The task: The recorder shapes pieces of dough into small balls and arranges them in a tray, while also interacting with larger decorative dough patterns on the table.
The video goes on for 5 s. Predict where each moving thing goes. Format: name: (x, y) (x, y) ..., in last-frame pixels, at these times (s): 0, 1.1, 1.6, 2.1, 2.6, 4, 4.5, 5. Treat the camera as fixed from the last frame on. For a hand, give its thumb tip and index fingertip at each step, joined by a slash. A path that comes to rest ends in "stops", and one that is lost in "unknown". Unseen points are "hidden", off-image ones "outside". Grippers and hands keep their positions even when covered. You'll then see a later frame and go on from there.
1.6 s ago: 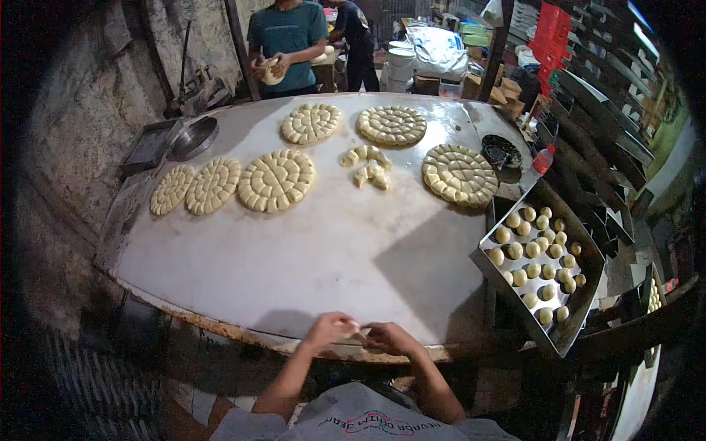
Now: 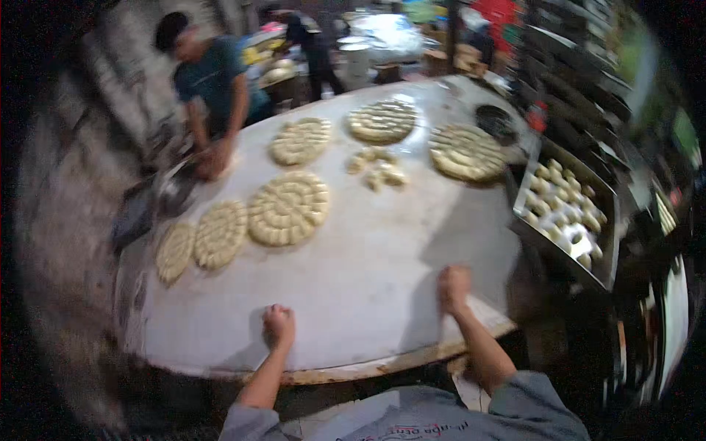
small dough ball: (276, 311) (555, 191) hidden hidden hidden hidden hidden hidden
small dough ball: hidden hidden (355, 181) (377, 186) (403, 315) hidden hidden hidden
small dough piece: (396, 179) (396, 179) (396, 179) (381, 185) (393, 257) stops
left hand: (287, 313)/(282, 313) (561, 200)/(554, 189) (373, 287)/(369, 291) (379, 183)/(371, 181) (414, 314)/(404, 309) (303, 285)/(299, 285) (269, 297)/(265, 298) (250, 321)/(246, 322)
right hand: (441, 281)/(441, 283) (622, 202)/(626, 198) (462, 295)/(457, 290) (459, 283)/(460, 281) (402, 289)/(398, 284) (425, 266)/(429, 264) (439, 265)/(444, 262) (452, 280)/(454, 274)

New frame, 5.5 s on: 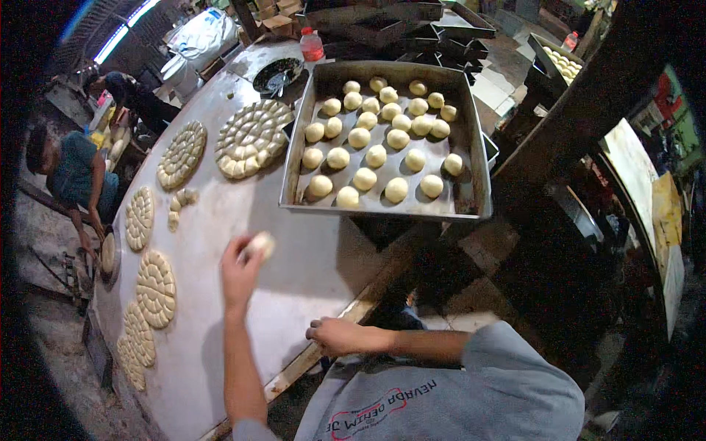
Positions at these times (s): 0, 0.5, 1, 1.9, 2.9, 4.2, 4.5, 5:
small dough ball: (260, 246) (400, 166) stops
small dough ball: hidden (459, 136) hidden hidden hidden (440, 149) stops
small dough piece: (234, 287) (234, 287) (234, 287) hidden hidden (255, 360) (375, 197) (429, 205)
small dough piece: (188, 199) (188, 199) (188, 199) (219, 239) hidden hidden (353, 341) (454, 190)
left hand: (259, 251)/(254, 237) (368, 168)/(361, 157) (258, 298)/(231, 294) (249, 361)/(243, 347) (217, 321)/(215, 323) (260, 367)/(258, 352) (382, 208)/(376, 186) (348, 232)/(344, 221)
right hand: (328, 344)/(317, 334) (458, 137)/(470, 125) (287, 287)/(283, 280) (233, 229)/(237, 222) (265, 247)/(267, 238) (293, 322)/(286, 311) (357, 350)/(340, 336) (457, 200)/(466, 184)

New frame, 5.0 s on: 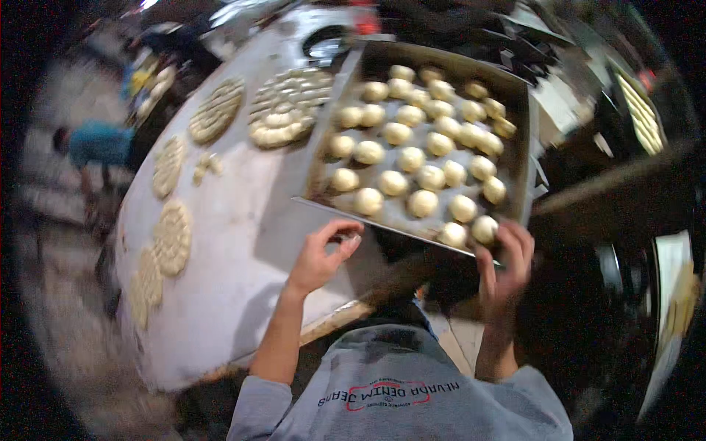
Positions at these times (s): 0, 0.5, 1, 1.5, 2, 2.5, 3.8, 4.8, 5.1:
small dough piece: (199, 175) (199, 175) (224, 180) (285, 303) (216, 325) (218, 332) hidden (375, 174) (367, 180)
small dough piece: (207, 158) (207, 158) (216, 172) (277, 293) (268, 296) hidden hidden (412, 301) (502, 12)
left hand: (359, 241)/(360, 227) (240, 212)/(242, 217) (228, 177)/(227, 180) (300, 305)/(294, 295) (216, 319)/(214, 320) (232, 335)/(227, 335) (196, 312)/(196, 312) (380, 178)/(374, 160) (343, 218)/(329, 195)
right hand: (481, 246)/(498, 232) (324, 284)/(323, 279) (324, 266)/(327, 266) (286, 282)/(290, 276) (281, 274)/(290, 270) (295, 310)/(291, 303) (304, 255)/(305, 249) (413, 302)/(401, 282) (499, 34)/(512, 0)

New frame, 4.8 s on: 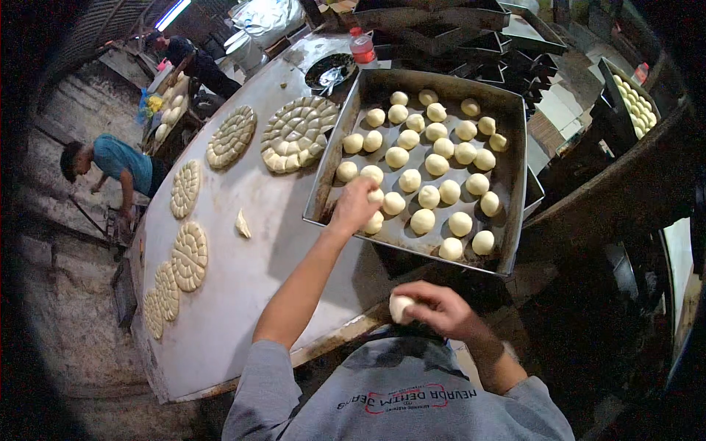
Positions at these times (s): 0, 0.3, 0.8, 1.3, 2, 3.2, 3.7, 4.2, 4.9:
small dough piece: (402, 308) (452, 45) hidden hidden hidden hidden hidden hidden hidden
small dough piece: (243, 224) (243, 224) (243, 224) (239, 220) hidden (366, 259) hidden hidden hidden
left hand: (381, 201)/(375, 185) (346, 238)/(334, 218) (278, 313)/(281, 309) (262, 312)/(262, 310) (263, 310)/(266, 309) (264, 309)/(263, 309) (282, 362)/(285, 355) outside unknown
right hand: (409, 312)/(397, 294) (449, 64)/(462, 28) (319, 256)/(313, 247) (254, 224)/(257, 216) (309, 308)/(308, 301) (379, 265)/(387, 240) (357, 344)/(361, 340) (414, 434)/(418, 434) outside

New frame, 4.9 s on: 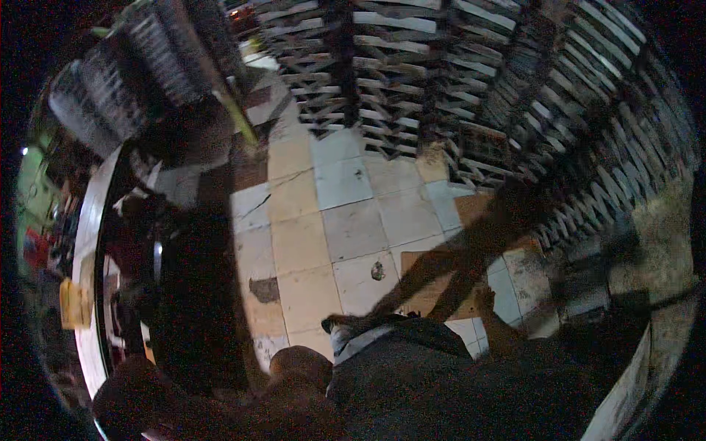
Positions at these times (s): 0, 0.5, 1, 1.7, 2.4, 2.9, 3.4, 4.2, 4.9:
empty square metal tray: hidden hidden hidden hidden hidden (213, 230) outside hidden hidden
left hand: (92, 348)/(114, 346) (168, 68)/(185, 59) (323, 36)/(330, 37) (397, 6)/(400, 9) (358, 48)/(360, 51) (346, 297)/(345, 293) outside outside unknown
right hand: (464, 285)/(466, 283) (433, 233)/(438, 231) (384, 21)/(386, 12) outside (305, 31)/(290, 32) (228, 137)/(208, 147) outside outside unknown

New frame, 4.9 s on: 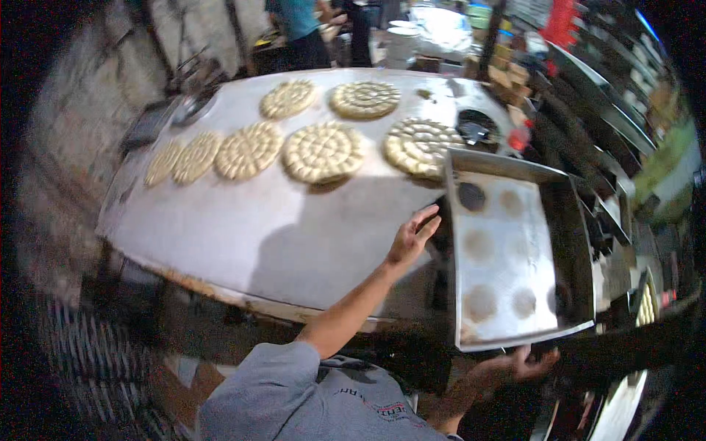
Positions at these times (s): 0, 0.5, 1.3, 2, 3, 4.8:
small dough piece: hidden (237, 181) (230, 208) (231, 261) (222, 268) hidden
small dough piece: hidden hidden (235, 194) (343, 292) hidden hidden
small dough piece: hidden hidden (175, 173) (175, 173) (175, 173) (210, 176)
left hand: (435, 223)/(433, 210) (292, 236)/(293, 238) (234, 194)/(241, 200) (242, 261)/(240, 257) (233, 270)/(230, 267) (212, 174)/(208, 182)
right hand: (525, 346)/(548, 344) (339, 243)/(342, 241) (316, 264)/(318, 260) (344, 294)/(352, 289) (331, 269)/(334, 269) (303, 285)/(305, 283)

